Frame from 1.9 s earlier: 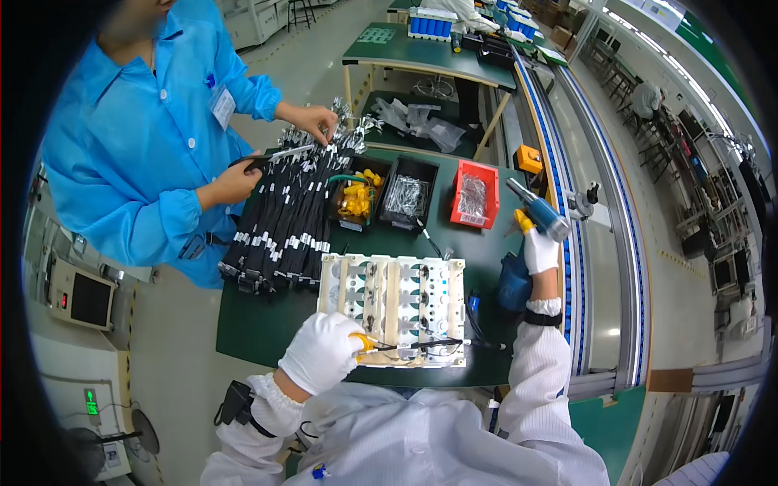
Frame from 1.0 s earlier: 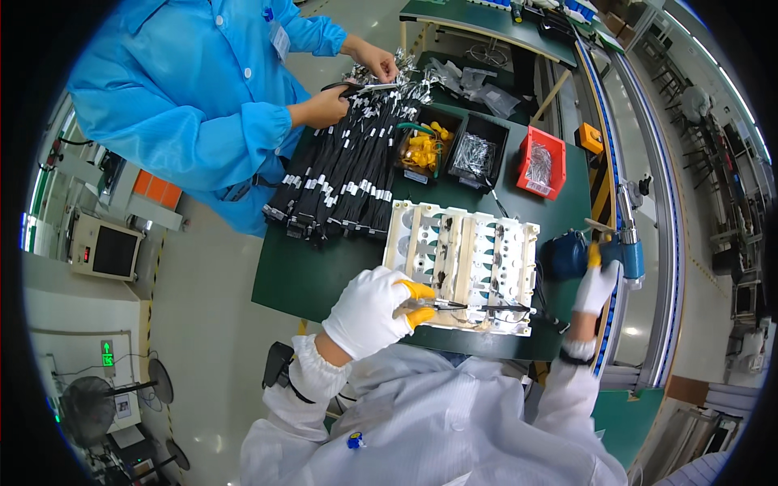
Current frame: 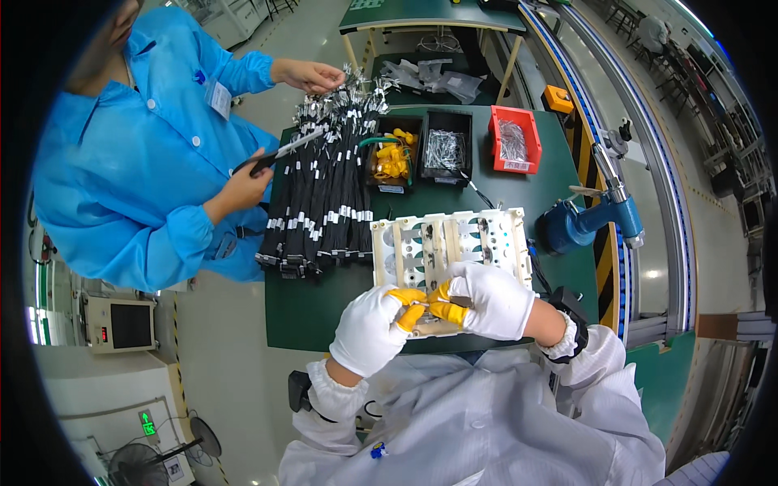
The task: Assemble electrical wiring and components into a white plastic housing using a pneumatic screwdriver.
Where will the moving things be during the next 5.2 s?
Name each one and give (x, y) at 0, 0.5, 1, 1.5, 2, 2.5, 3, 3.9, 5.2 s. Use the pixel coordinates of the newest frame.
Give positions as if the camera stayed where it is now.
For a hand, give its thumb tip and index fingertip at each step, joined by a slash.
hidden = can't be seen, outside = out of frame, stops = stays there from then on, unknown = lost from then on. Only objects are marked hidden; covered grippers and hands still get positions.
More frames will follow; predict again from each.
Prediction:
black wire harness: (464, 301) (463, 296) (461, 308) (457, 309) (458, 305) (454, 307) (453, 305) (449, 303) (445, 301)
left hand: (413, 312)/(414, 298) (397, 312)/(397, 292) (410, 314)/(409, 307) (402, 301)/(398, 303) (385, 281)/(364, 266) (413, 288)/(391, 249) (413, 290)/(391, 252) (399, 292)/(385, 258) (410, 291)/(387, 254)
right hand: (446, 312)/(443, 303) (447, 310)/(441, 302) (448, 312)/(454, 306) (449, 295)/(450, 281) (447, 292)/(443, 282) (449, 290)/(440, 277) (449, 287)/(439, 275) (434, 307)/(432, 296) (433, 306)/(438, 294)

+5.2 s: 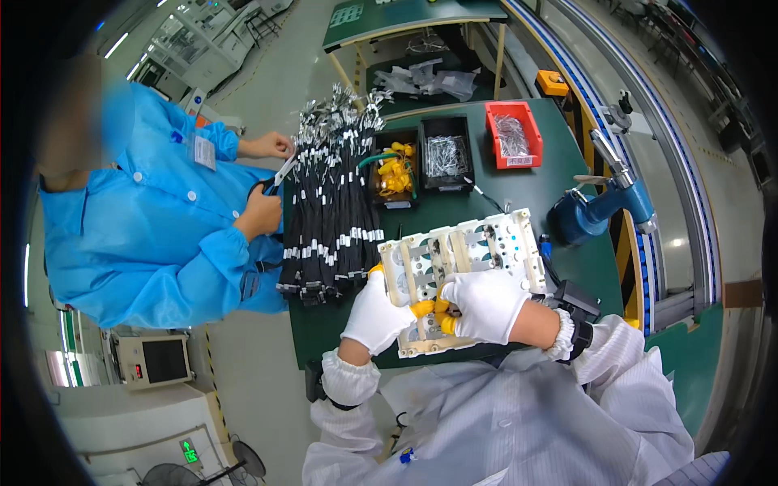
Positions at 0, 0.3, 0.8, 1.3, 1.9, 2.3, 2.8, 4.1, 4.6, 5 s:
black wire harness: (462, 313) (541, 301) (540, 299) (536, 300) (538, 301) (540, 298) (525, 297) (540, 295) (512, 305) (512, 305)
left hand: (428, 306)/(401, 272) (433, 262)/(425, 208) (457, 161)/(457, 160) (455, 151)/(450, 141) (451, 150)/(448, 147) (457, 190)/(455, 175) (408, 320)/(403, 310) (450, 354)/(422, 327) (450, 349)/(427, 323) (453, 343)/(438, 317)
right hand: (450, 319)/(454, 307) (452, 320)/(454, 308) (451, 321)/(452, 309) (448, 321)/(451, 309) (449, 322)/(450, 310) (449, 318)/(454, 306) (445, 322)/(445, 309) (453, 317)/(451, 306) (619, 251)/(625, 236) (596, 158)/(583, 150)

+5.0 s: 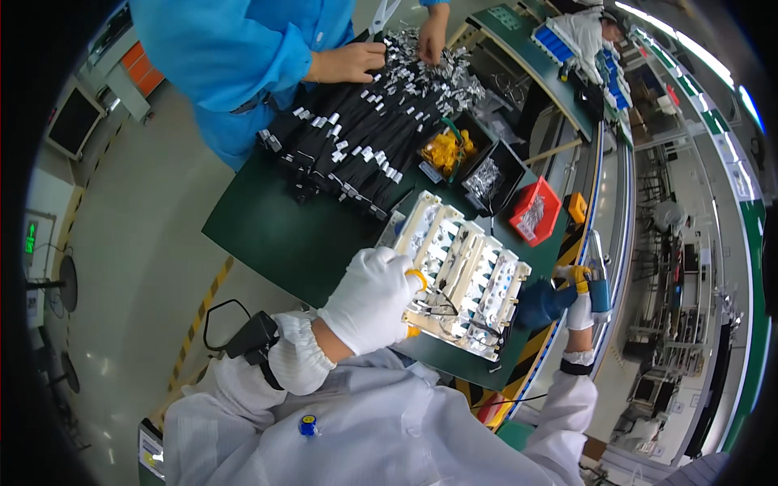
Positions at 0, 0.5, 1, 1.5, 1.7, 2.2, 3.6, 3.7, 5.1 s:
blue pneumatic rivet gun: (569, 296) (548, 340) (552, 333) (543, 324) (522, 321) (581, 281) (570, 305) (571, 310) (565, 338)
left hand: (404, 320)/(409, 287) (408, 315)/(416, 287) (412, 309)/(419, 289) (403, 315)/(407, 293) (379, 298)/(369, 273) (336, 315)/(335, 303) (408, 284)/(409, 279) (409, 283)/(410, 278) (399, 304)/(409, 300)
right hand: (583, 276)/(577, 264) (509, 345)/(508, 334) (522, 342)/(502, 324) (508, 334)/(489, 312) (478, 323)/(484, 307) (583, 253)/(575, 253) (575, 287)/(576, 276) (577, 296)/(578, 285) (568, 329)/(572, 313)

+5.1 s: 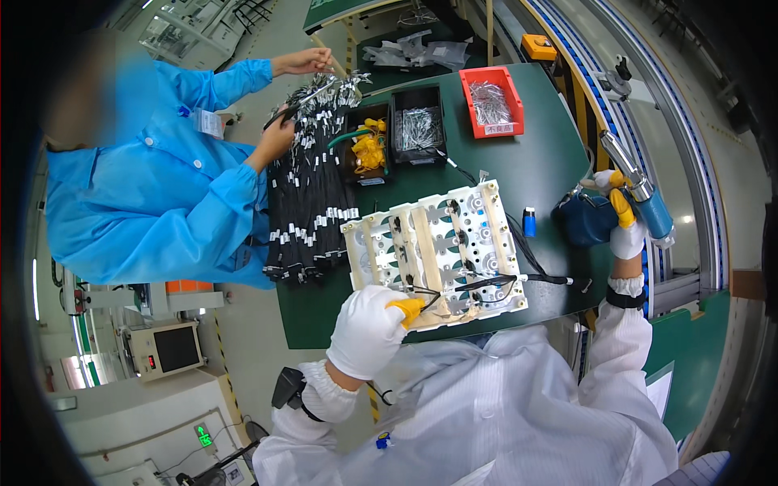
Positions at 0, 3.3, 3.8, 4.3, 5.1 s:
left hand: (403, 315)/(406, 308) (505, 279)/(509, 279) (519, 294)/(524, 295) (549, 298)/(553, 303) (407, 175)/(423, 136)

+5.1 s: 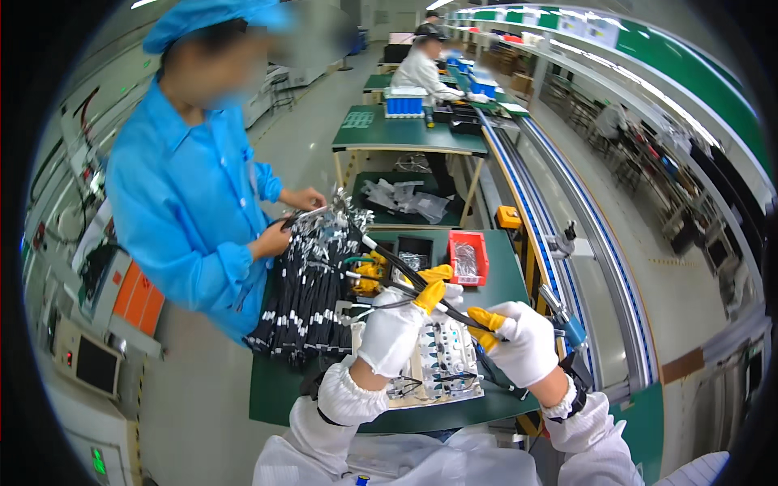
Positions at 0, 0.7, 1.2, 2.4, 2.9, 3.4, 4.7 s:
black wire harness with white labels: (440, 301) (462, 297) (462, 329) (465, 325) (456, 310) (451, 305) hidden
left hand: (437, 294)/(443, 274) (441, 301)/(449, 293) (404, 342)/(408, 331) (404, 338)/(413, 348) (402, 342)/(410, 351) (415, 339)/(405, 319) (421, 353)/(408, 331)
right hand: (473, 333)/(478, 319) (464, 298)/(466, 296) (480, 320)/(482, 311) (477, 331)/(467, 329) (437, 351)/(436, 341) (443, 351)/(443, 346) (403, 275)/(407, 267)

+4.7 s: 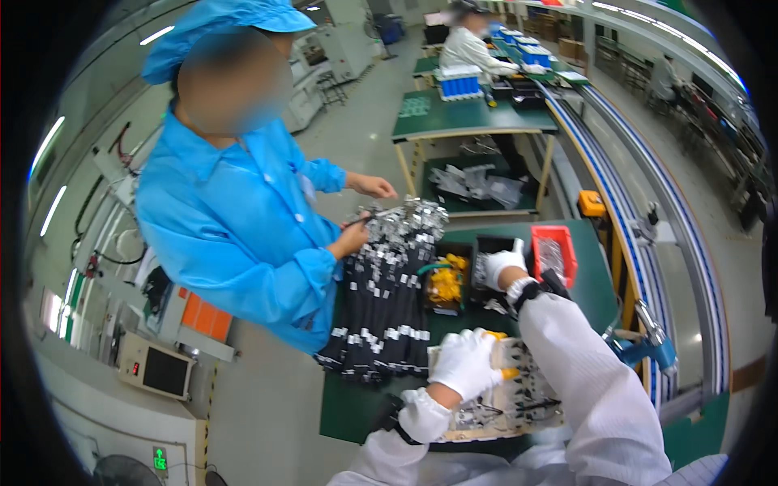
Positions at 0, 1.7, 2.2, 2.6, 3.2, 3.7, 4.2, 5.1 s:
blue pneumatic rivet gun: (639, 350) (639, 350) (639, 350) (639, 350) (635, 344) (607, 366) (597, 362) (599, 371)
left hand: (502, 371)/(489, 346) (503, 361)/(484, 342) (501, 368)/(490, 339) (504, 368)/(491, 341) (508, 368)/(495, 338) (515, 364)/(499, 335) stops
right hand: (483, 277)/(486, 267) (479, 335)/(477, 325) (529, 373)/(525, 367) (527, 381)/(529, 376) (633, 326)/(630, 311) (593, 374)/(574, 368) (584, 373)/(569, 365) (572, 384)/(572, 373)

